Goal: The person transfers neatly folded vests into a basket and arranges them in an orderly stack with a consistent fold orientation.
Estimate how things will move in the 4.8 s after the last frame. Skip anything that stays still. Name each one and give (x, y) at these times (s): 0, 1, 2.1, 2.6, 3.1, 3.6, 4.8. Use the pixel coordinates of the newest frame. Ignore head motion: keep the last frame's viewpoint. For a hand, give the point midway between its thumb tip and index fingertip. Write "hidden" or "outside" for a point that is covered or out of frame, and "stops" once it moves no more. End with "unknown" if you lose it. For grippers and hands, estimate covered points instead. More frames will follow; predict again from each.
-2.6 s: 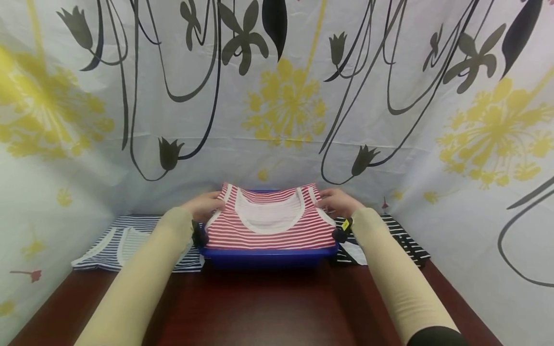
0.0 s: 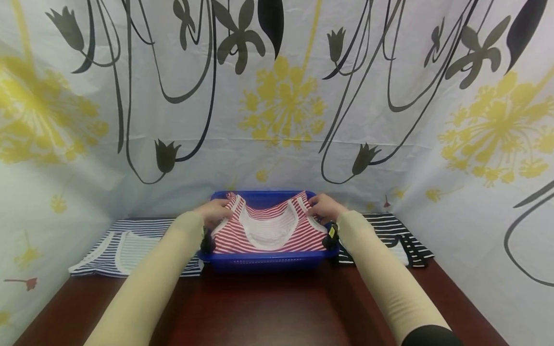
left hand: (237, 209) (238, 211) (235, 215) (236, 215) (238, 214) (238, 216) (249, 217)
right hand: (311, 209) (309, 212) (309, 215) (310, 215) (313, 217) (311, 216) (305, 219)

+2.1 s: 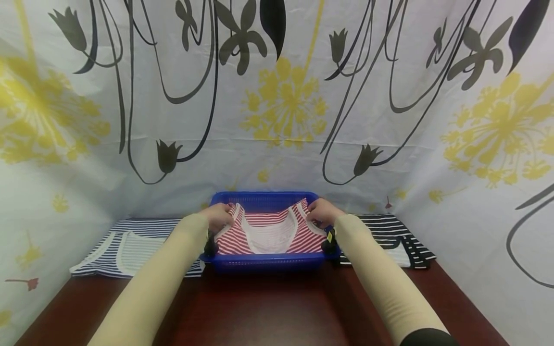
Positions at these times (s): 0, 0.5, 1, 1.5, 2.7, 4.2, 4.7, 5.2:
left hand: (237, 216) (238, 216) (240, 215) (239, 216) (251, 218) (156, 214) (108, 236) (106, 245)
right hand: (310, 216) (311, 216) (315, 217) (313, 217) (306, 220) (204, 258) (184, 253) (195, 248)

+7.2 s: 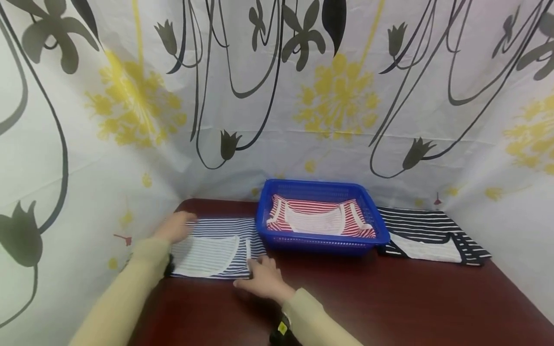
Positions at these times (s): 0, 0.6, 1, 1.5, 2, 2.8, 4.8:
blue and white striped vest: (212, 248) (195, 247) (196, 247) (198, 245) (197, 245) (195, 247) (204, 249)
left hand: (199, 226) (259, 226) (257, 226) (253, 218) (251, 218) (258, 225) (170, 232)
right hand: (246, 271) (262, 254) (262, 253) (261, 247) (242, 249) (249, 255) (248, 238)

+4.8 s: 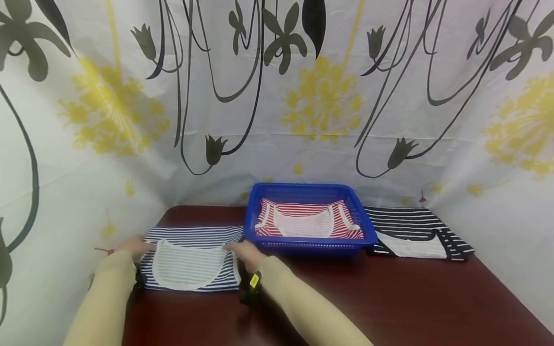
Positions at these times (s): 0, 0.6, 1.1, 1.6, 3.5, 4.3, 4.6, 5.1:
blue and white striped vest: (190, 258) (191, 257) (191, 257) (191, 257) (171, 241) (206, 212) (226, 201) (262, 190)
right hand: (236, 245) (231, 250) (230, 247) (233, 245) (223, 214) (256, 189) (276, 180) (313, 171)

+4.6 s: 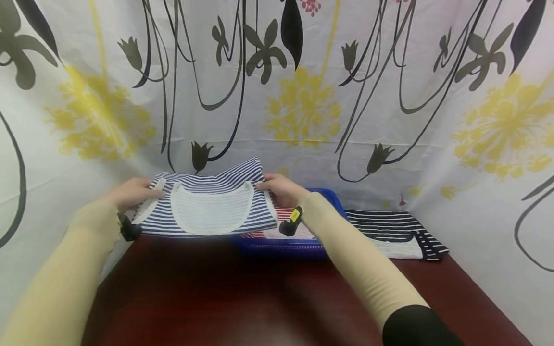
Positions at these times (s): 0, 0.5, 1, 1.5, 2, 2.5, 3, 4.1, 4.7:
blue and white striped vest: (209, 204) (244, 193) (274, 189) (288, 190) (289, 192) (291, 200) (291, 205) (289, 212) (290, 214)
left hand: (168, 194) (205, 180) (233, 174) (246, 174) (249, 176) (252, 184) (254, 190) (254, 198) (256, 201)
right hand: (257, 183) (293, 174) (324, 173) (338, 173) (339, 177) (338, 185) (336, 191) (333, 198) (333, 199)

